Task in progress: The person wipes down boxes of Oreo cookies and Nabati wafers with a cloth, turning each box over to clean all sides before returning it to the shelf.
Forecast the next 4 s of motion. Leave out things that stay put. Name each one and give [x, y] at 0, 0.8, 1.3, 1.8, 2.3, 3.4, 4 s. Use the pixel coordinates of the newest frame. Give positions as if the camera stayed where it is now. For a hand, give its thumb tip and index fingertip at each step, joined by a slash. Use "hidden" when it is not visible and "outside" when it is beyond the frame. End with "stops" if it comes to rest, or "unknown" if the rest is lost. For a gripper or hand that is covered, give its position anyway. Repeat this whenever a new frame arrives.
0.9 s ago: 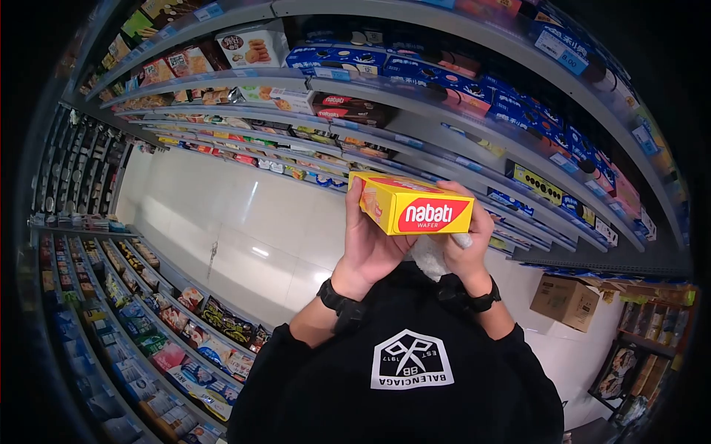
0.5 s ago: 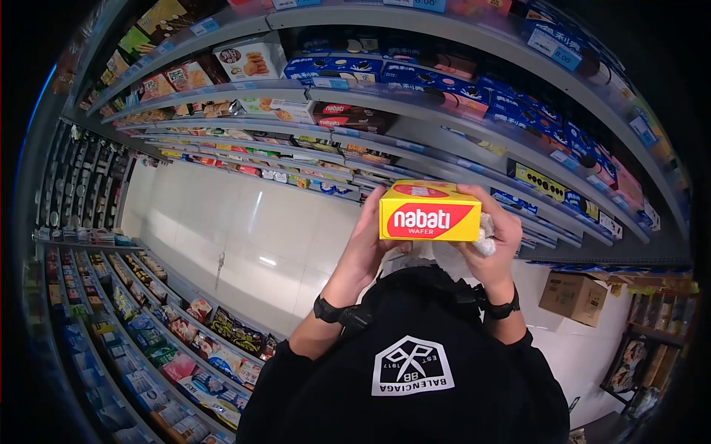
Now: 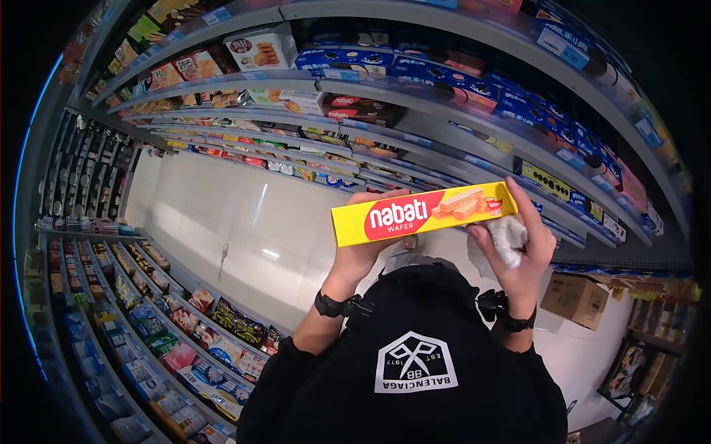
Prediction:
yellow Nabati wafer box: [424, 212] [448, 247] [439, 274] [474, 259] [457, 222] [431, 233] [414, 221]
white cleaning cloth: [502, 241] [517, 292] [508, 330] [499, 284] [528, 211] [480, 191] [459, 220]
left hand: [407, 231]/[387, 200] [417, 275]/[413, 244] [461, 311]/[434, 267] [452, 311]/[441, 257] [424, 269]/[407, 236] [381, 234]/[380, 204] [376, 207]/[403, 204]
right hand: [468, 230]/[499, 180] [514, 266]/[516, 242] [494, 313]/[488, 300] [511, 248]/[482, 230] [547, 185]/[538, 166] [470, 194]/[463, 193] [444, 197]/[438, 192]

